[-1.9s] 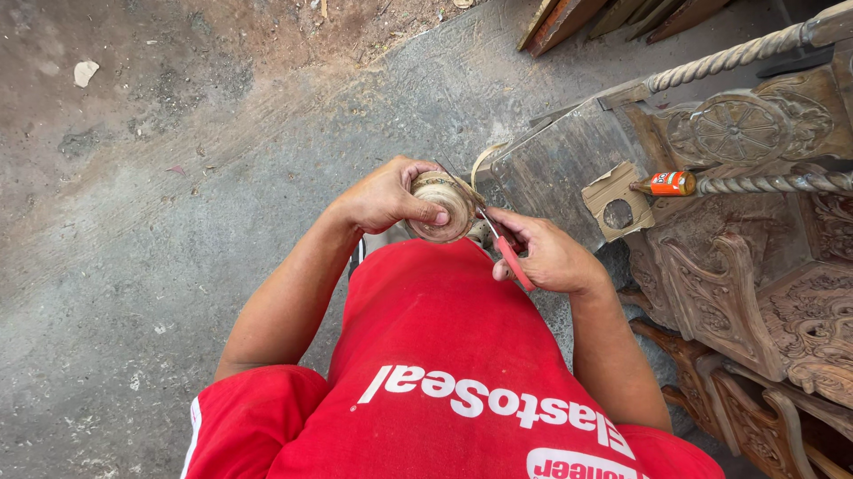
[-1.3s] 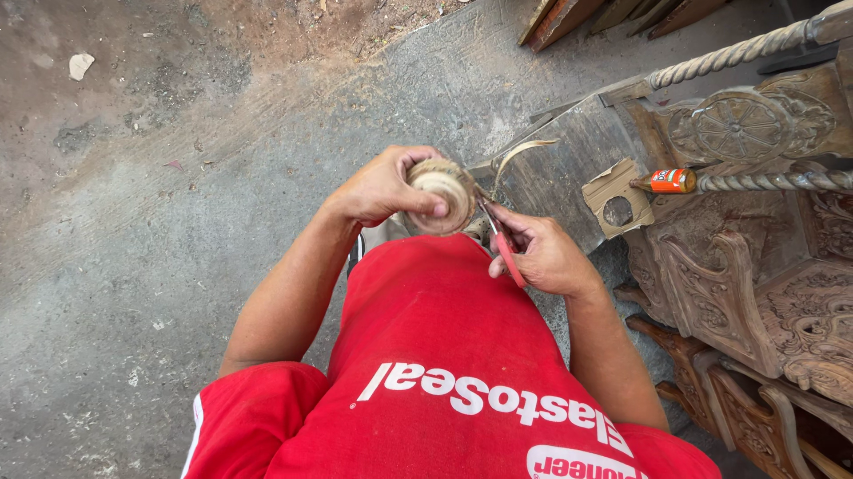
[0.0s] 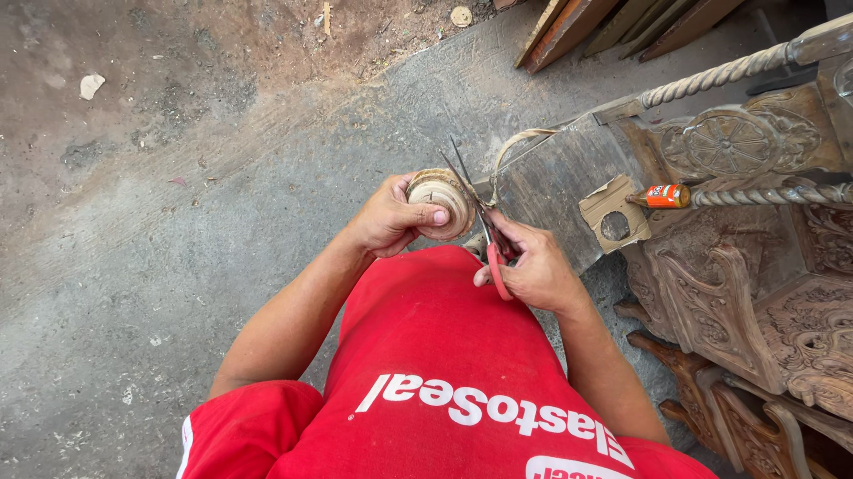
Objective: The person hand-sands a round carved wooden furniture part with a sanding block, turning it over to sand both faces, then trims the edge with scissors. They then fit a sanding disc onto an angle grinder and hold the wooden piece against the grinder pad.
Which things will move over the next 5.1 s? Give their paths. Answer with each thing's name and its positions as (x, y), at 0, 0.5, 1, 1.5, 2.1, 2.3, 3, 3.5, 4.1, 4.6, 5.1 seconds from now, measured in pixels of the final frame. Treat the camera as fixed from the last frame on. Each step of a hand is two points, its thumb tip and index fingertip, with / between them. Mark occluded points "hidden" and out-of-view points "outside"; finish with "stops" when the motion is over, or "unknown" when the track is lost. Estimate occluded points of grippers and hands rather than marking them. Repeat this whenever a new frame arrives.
left hand: (455, 212)/(469, 180) (453, 224)/(472, 194) (455, 239)/(474, 212) (462, 210)/(474, 183) (453, 189)/(461, 168) (451, 188)/(460, 167) (460, 207)/(470, 185) (458, 222)/(471, 203) (447, 199)/(462, 170) (448, 209)/(462, 177) (452, 214)/(465, 183)
right hand: (473, 282)/(491, 212) (474, 284)/(483, 213) (477, 290)/(483, 214) (489, 273)/(467, 224) (481, 267)/(470, 222) (480, 268)/(475, 212) (479, 282)/(487, 216) (481, 286)/(487, 215) (477, 280)/(487, 210) (466, 287)/(486, 203) (472, 291)/(482, 201)

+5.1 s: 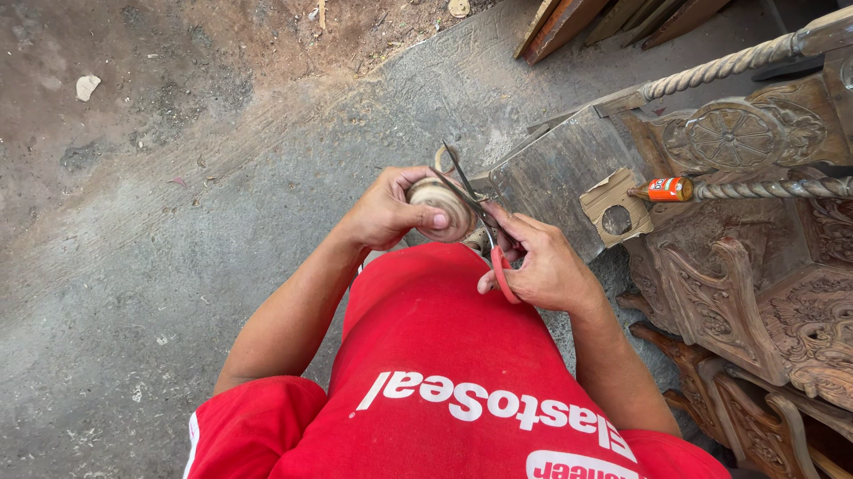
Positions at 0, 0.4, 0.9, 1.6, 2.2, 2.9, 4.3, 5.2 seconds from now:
round wooden disc with cardboard backing: (441, 210) (440, 208) (440, 186) (468, 203) (486, 194) hidden (319, 117) outside
red-handled scissors: (488, 232) (515, 221) (517, 199) (518, 204) (605, 225) (615, 142) (437, 127) hidden
left hand: (454, 216)/(466, 183) (454, 212)/(467, 178) (438, 185)/(452, 141) (488, 206)/(487, 182) (507, 191)/(499, 176) unknown
right hand: (476, 291)/(484, 201) (502, 241)/(496, 185) (492, 228)/(499, 175) (472, 210)/(489, 162) (568, 218)/(564, 217) (595, 148)/(595, 149) (308, 140)/(334, 84) outside

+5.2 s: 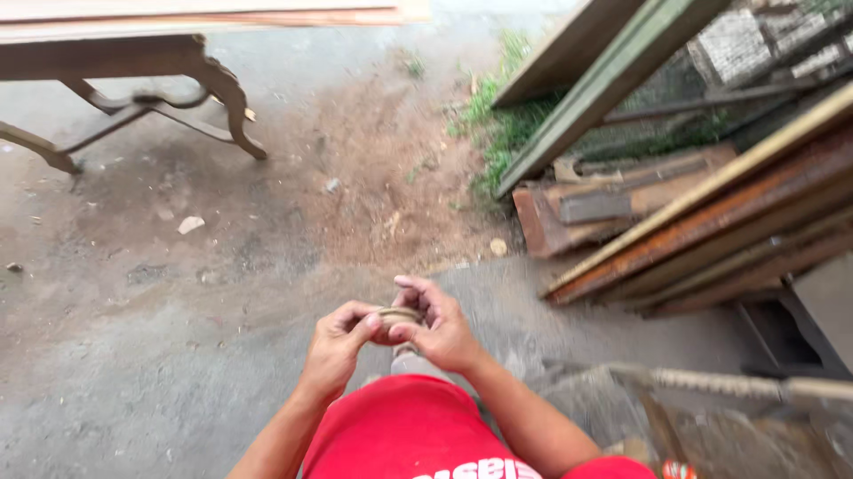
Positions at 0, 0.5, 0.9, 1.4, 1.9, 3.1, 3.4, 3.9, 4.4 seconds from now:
round wooden disc with cardboard backing: (396, 323) (336, 260) (164, 225) (50, 168) outside (116, 136) (135, 129) (90, 143) (112, 142)
left hand: (381, 315)/(388, 315) (321, 247)/(329, 245) (156, 208)/(165, 206) outside outside (87, 139)/(83, 116) (90, 133)/(95, 109) (84, 143)/(88, 126) (107, 147)/(120, 133)
right hand: (399, 335)/(401, 289) (335, 273)/(330, 235) (161, 236)/(166, 195) (40, 143)/(64, 124) outside (129, 144)/(131, 120) (170, 145)/(171, 117) (105, 149)/(105, 138) (117, 151)/(121, 136)

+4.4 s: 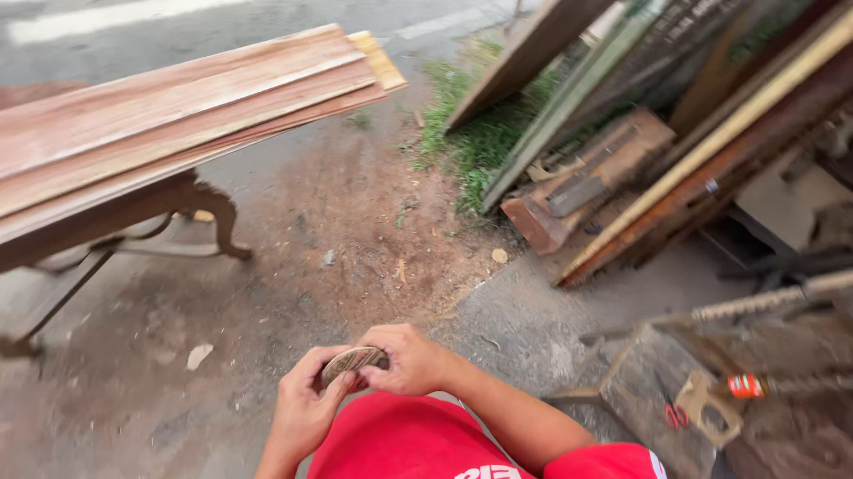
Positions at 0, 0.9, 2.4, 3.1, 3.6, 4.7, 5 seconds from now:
round wooden disc with cardboard backing: (353, 366) (348, 368) (343, 360) (341, 375) stops
left hand: (349, 372)/(350, 353) (345, 367)/(342, 355) (340, 362)/(339, 348) (339, 380)/(336, 362) (335, 383)/(333, 363) (331, 381)/(329, 369) (334, 378)/(328, 369)
right hand: (369, 373)/(361, 357) (362, 365)/(345, 336) (358, 371)/(331, 315) (350, 385)/(322, 330) (349, 390)/(348, 377) (348, 381)/(320, 331) (345, 380)/(321, 334)

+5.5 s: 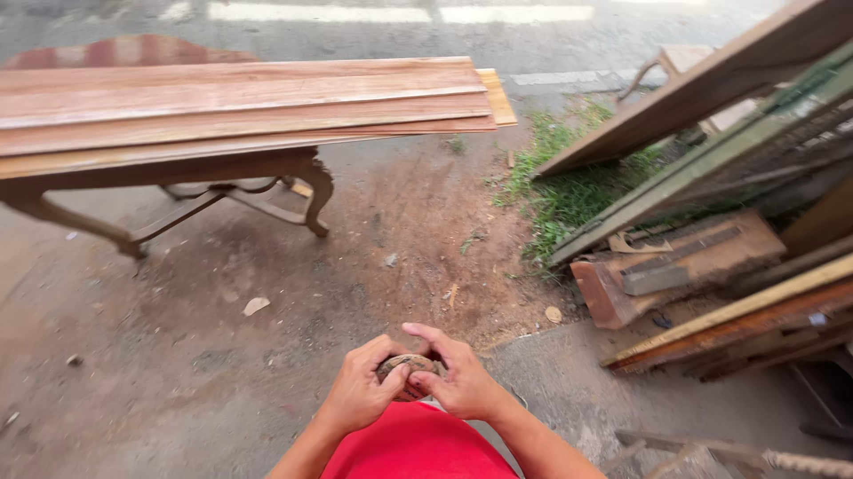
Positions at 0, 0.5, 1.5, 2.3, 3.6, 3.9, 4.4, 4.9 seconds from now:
round wooden disc with cardboard backing: (408, 371) (411, 342) (403, 322) (396, 339) (437, 401) (422, 404) (419, 418) outside
left hand: (402, 368)/(405, 361) (400, 384)/(401, 343) (399, 344)/(396, 316) (393, 346)/(398, 334) (428, 407)/(429, 401) (412, 413)/(415, 407) (416, 415)/(425, 413) outside
right hand: (412, 378)/(407, 327) (423, 323)/(416, 294) (412, 329)/(408, 280) (403, 351)/(399, 303) (436, 401)/(436, 371) (419, 413)/(432, 386) (413, 418)/(450, 393) outside

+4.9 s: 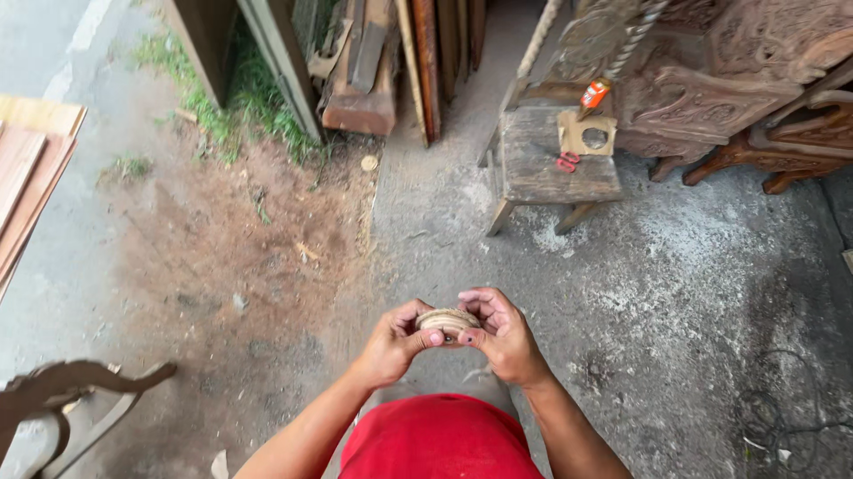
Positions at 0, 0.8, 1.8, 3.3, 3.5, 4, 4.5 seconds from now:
round wooden disc with cardboard backing: (446, 325) (681, 288) (680, 138) (743, 229) (796, 265) outside outside
left hand: (452, 328)/(452, 316) (686, 289)/(675, 282) (661, 135)/(663, 139) (728, 213)/(727, 212) (789, 246)/(784, 245) outside outside
right hand: (447, 325)/(449, 282) (688, 282)/(682, 248) (692, 137)/(712, 117) (751, 231)/(768, 222) (794, 268)/(817, 261) outside outside

